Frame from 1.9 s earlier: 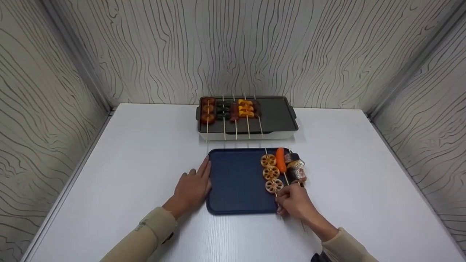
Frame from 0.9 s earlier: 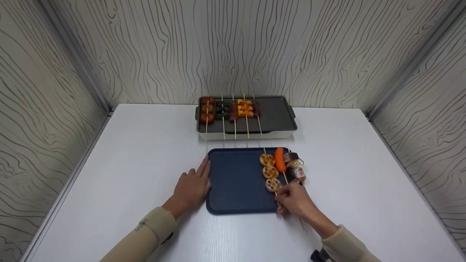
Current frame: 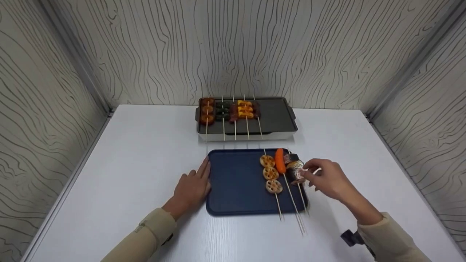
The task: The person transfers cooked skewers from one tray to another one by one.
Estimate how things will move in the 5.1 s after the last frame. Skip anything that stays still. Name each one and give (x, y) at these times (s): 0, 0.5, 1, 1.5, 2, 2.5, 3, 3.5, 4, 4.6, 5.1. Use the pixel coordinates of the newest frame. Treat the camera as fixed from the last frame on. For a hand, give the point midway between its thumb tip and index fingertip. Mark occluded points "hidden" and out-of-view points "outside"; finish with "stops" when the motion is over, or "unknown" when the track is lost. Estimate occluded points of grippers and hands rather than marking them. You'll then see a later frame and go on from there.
dark brown meat skewer: (257, 111) (257, 111) (257, 111) (257, 111) (257, 110) (268, 107) (283, 103) (297, 105) (304, 121) (288, 148) (269, 164)
right hand: (306, 177) (311, 134) (294, 125) (274, 129) (267, 133) (278, 131) (293, 130) (306, 137) (311, 156) (297, 184) (281, 196)

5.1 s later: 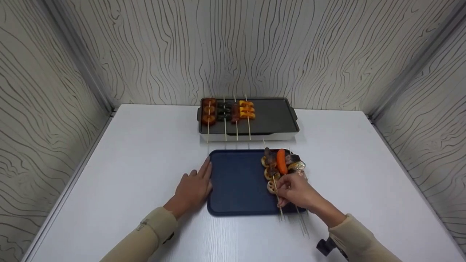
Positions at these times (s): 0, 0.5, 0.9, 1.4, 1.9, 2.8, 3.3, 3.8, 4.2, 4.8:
dark brown meat skewer: (270, 164) (260, 171) stops
left hand: (217, 178) (216, 179) (216, 179) (216, 179) (216, 179) (217, 178) (243, 155) (260, 133) stops
right hand: (282, 197) (272, 203) (270, 204) (274, 200) (300, 182) (308, 198) stops

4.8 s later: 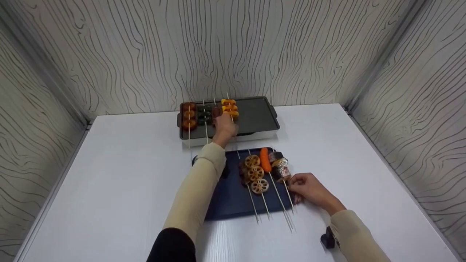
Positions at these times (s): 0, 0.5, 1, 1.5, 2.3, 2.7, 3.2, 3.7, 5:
yellow roll skewer: (229, 108) (232, 108) (232, 124) (236, 155) (231, 173) stops
left hand: (239, 133) (237, 140) (243, 155) (247, 187) (243, 205) (237, 191) (226, 137) (225, 130) (225, 143)

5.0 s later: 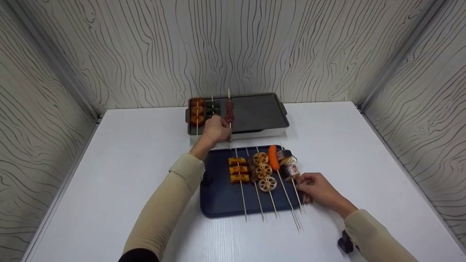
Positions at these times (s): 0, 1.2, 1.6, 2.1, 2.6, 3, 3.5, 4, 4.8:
dark red meat skewer: (229, 111) (232, 156) (224, 169) (225, 170) stops
left hand: (233, 140) (238, 187) (232, 198) (233, 200) (228, 186) (220, 143) (218, 124) (221, 134) (217, 135)

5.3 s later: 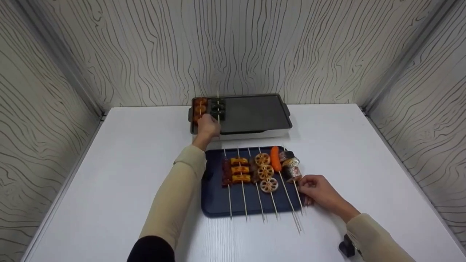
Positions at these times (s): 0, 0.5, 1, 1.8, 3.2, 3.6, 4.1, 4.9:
green pepper skewer: (218, 108) (222, 104) (224, 107) (224, 121) (215, 168) stops
left hand: (220, 134) (227, 133) (231, 137) (231, 156) (222, 202) (224, 202) (224, 202) (203, 140)

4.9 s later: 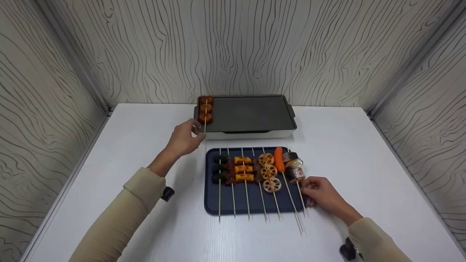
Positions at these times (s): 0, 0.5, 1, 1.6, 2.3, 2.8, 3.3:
round brown mushroom skewer: (206, 109) (206, 109) (206, 109) (203, 109) (209, 130) (209, 154) hidden
left hand: (208, 138) (209, 130) (210, 132) (211, 134) (216, 163) (217, 190) unknown

